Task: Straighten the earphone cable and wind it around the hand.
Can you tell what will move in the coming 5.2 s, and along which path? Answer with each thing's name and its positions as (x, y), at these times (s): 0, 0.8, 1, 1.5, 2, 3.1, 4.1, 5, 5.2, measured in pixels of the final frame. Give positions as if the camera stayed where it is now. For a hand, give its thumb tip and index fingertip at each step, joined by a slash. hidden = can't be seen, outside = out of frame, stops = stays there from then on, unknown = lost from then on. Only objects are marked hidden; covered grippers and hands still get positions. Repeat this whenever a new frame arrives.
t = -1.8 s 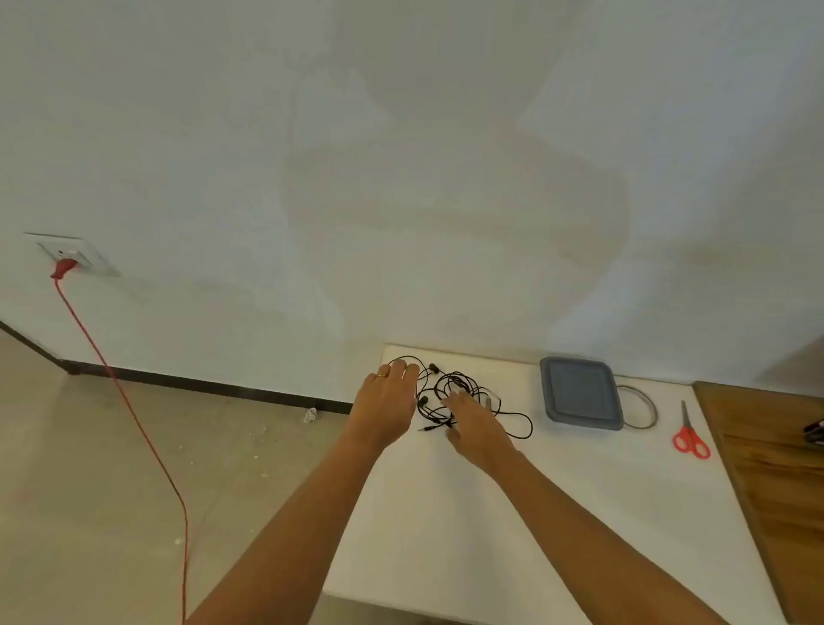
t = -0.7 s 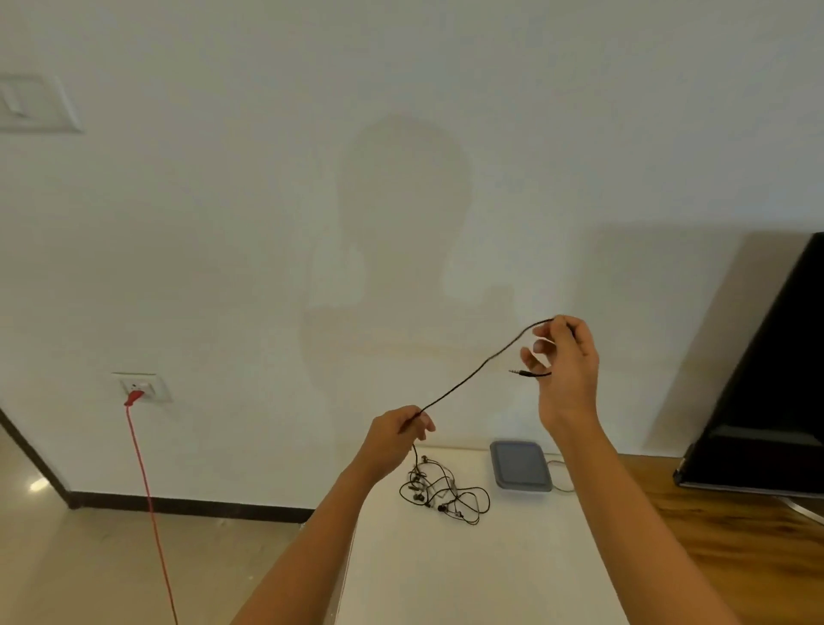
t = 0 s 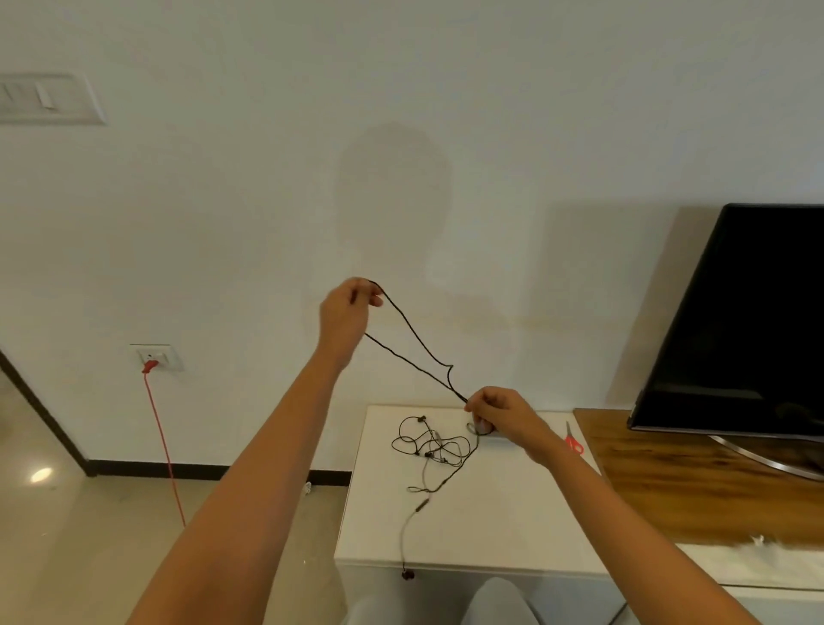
black wired earphones: (451, 387) (438, 333) (442, 359) (428, 384) (447, 412) (432, 367) (481, 448) (512, 480) (486, 478)
left hand: (362, 291)/(379, 292) (388, 334)/(378, 320) (455, 346)/(443, 318) (438, 365)/(432, 367) (392, 378)/(395, 384) (327, 326)/(331, 318) (429, 364)/(441, 371) (433, 366)/(428, 361) (452, 385)/(454, 421)
right hand: (470, 402)/(467, 413) (479, 266)/(464, 268) (432, 270)/(415, 283) (519, 283)/(501, 289) (557, 368)/(544, 370) (567, 368)/(552, 377) (481, 376)/(479, 374) (450, 383)/(446, 393) (445, 376)/(447, 385)

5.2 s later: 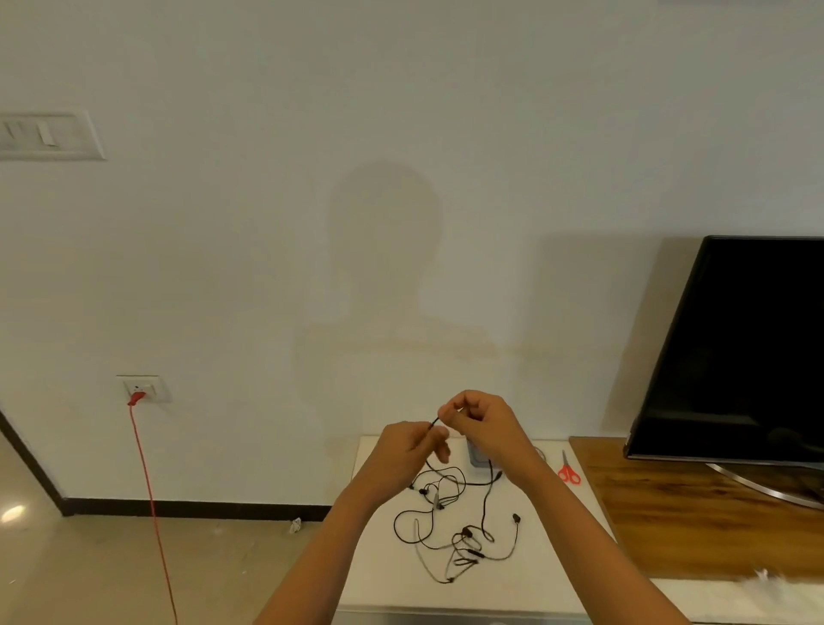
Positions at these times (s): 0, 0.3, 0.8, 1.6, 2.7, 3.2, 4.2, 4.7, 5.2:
black wired earphones: (482, 515) (449, 426) (476, 497) (409, 413) (413, 459) (388, 427) (322, 375) (316, 371) (372, 408)
left hand: (445, 418)/(449, 456) (323, 386)/(338, 405) (468, 441)/(473, 411) (343, 386)/(359, 398) (450, 440)/(447, 443) (383, 398)/(386, 428) (294, 343)/(306, 352) (303, 333)/(322, 344) (388, 369)/(399, 388)
right hand: (439, 408)/(441, 418) (498, 437)/(495, 447) (455, 430)/(452, 448) (471, 436)/(466, 451) (443, 435)/(442, 444) (460, 428)/(458, 449) (485, 462)/(507, 491) (519, 541)/(513, 541) (421, 412)/(404, 420)

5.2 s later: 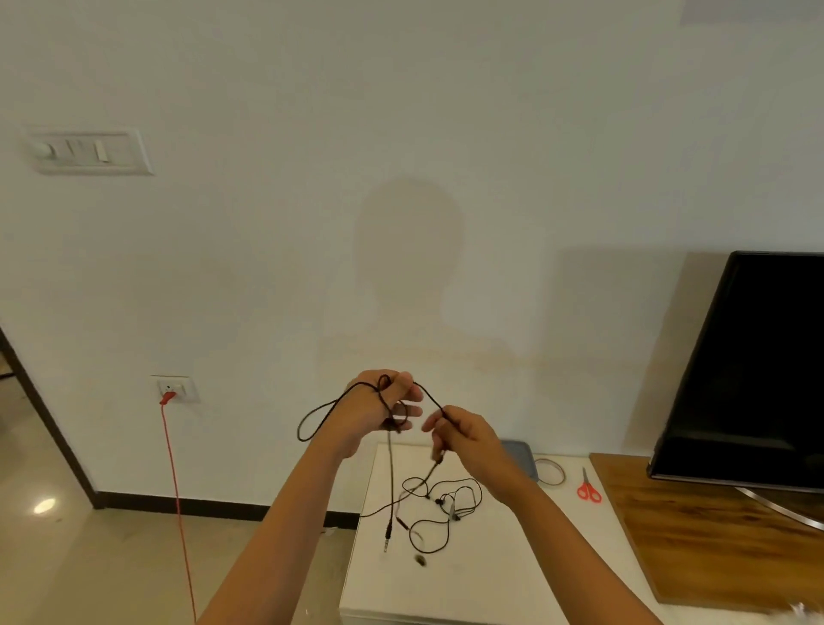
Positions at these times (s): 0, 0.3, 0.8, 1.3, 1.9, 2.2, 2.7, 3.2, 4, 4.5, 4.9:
black wired earphones: (393, 412) (394, 418) (413, 456) (463, 389) (486, 372) (424, 479) (488, 410) (424, 440) (449, 448) (441, 442) (424, 446)
left hand: (409, 375)/(419, 394) (359, 383)/(374, 396) (416, 414)/(430, 423) (414, 408)/(426, 406) (411, 394)/(422, 412) (438, 397)/(445, 422) (427, 420)/(436, 437) (422, 390)/(432, 375) (451, 426)/(465, 446) (440, 406)/(450, 420) (436, 411)/(445, 429)
right hand: (440, 418)/(423, 426) (510, 440)/(492, 443) (421, 436)/(420, 419) (521, 385)/(512, 386) (536, 322)/(522, 323) (454, 407)/(448, 388) (506, 413)/(493, 421) (441, 485)/(434, 508) (474, 442)/(468, 463) (456, 441)/(448, 450) (453, 465)/(454, 502)

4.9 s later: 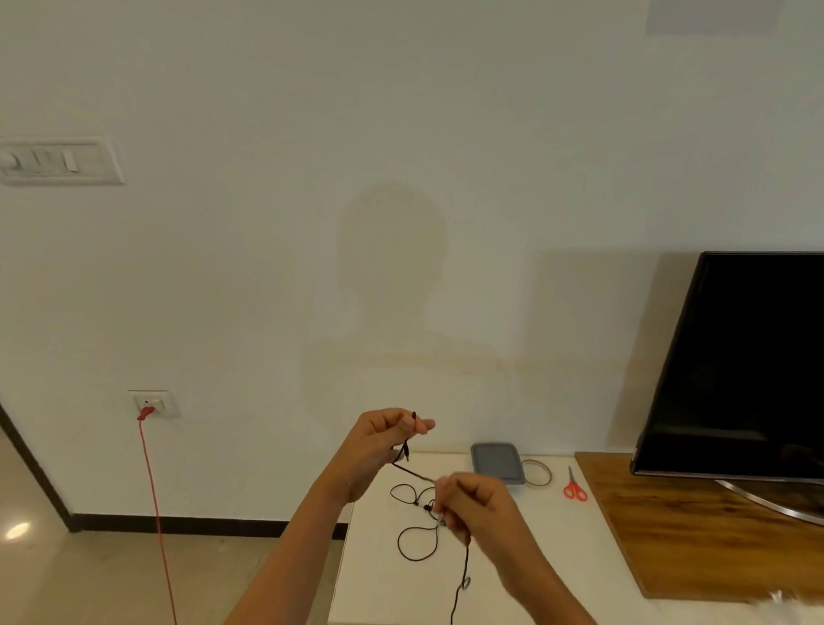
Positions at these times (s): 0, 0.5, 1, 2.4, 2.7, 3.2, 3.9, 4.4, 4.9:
black wired earphones: (407, 454) (426, 457) (399, 437) (436, 466) (418, 444) (426, 463) (408, 424) (429, 470) (430, 454)
left hand: (419, 418)/(428, 436) (428, 440)/(435, 458) (400, 410)/(411, 421) (433, 436)/(443, 457) (410, 411)/(424, 428) (433, 436)/(444, 458) (404, 393)/(419, 408) (435, 441)/(448, 468) (422, 417)/(435, 434)
right hand: (436, 472)/(437, 510) (471, 359)/(463, 374) (429, 508)/(432, 548) (452, 388)/(446, 403) (426, 486)/(415, 528) (440, 411)/(444, 435) (422, 491)/(419, 528) (442, 430)/(449, 458) (444, 433)/(431, 449)

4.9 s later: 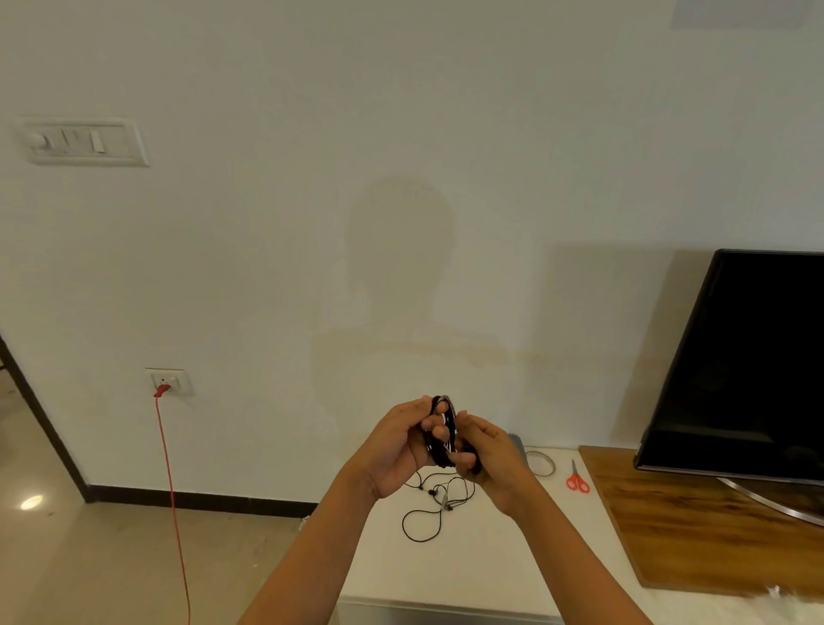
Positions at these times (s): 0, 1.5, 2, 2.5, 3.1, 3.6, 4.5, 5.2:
black wired earphones: (442, 433) (428, 434) (423, 434) (423, 438) (426, 434) (429, 454) (430, 432) (437, 423)
left hand: (436, 398)/(448, 414) (422, 404)/(441, 406) (421, 402)/(436, 406) (417, 402)/(435, 407) (413, 400)/(429, 406) (445, 423)/(460, 446) (418, 404)/(428, 409) (414, 409)/(434, 436)
right hand: (455, 414)/(442, 429) (442, 451)/(431, 455) (442, 455)/(446, 446) (445, 445)/(442, 434) (474, 444)/(467, 447) (437, 437)/(428, 431) (444, 428)/(446, 421) (458, 411)/(441, 422)

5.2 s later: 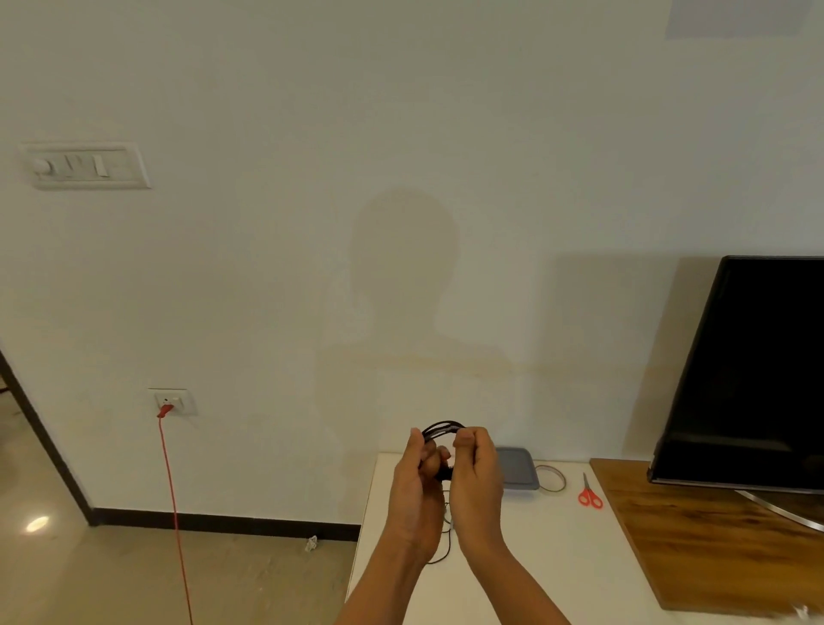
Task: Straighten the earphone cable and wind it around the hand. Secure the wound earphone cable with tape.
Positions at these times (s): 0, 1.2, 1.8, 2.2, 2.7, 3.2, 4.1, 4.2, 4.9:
black wired earphones: (443, 445) (455, 492) (457, 485) (461, 490) (458, 480) (445, 502) (468, 484) (468, 487) (458, 450)
roll of clear tape: (550, 478) (550, 478) (550, 478) (550, 478) (550, 478) (550, 478) (545, 474) (545, 494) (477, 443)
left hand: (419, 430)/(440, 459) (448, 438)/(462, 466) (444, 448)/(449, 467) (452, 444)/(463, 471) (440, 448)/(447, 465) (437, 482)/(440, 488) (460, 472)/(464, 476) (460, 474)/(465, 477) (452, 418)/(467, 439)
right hand: (464, 431)/(447, 443) (451, 447)/(449, 450) (463, 431)/(454, 446) (460, 430)/(445, 443) (483, 441)/(452, 443) (498, 533)/(496, 540) (544, 511)/(547, 497) (542, 514)/(545, 513) (486, 448)/(480, 440)

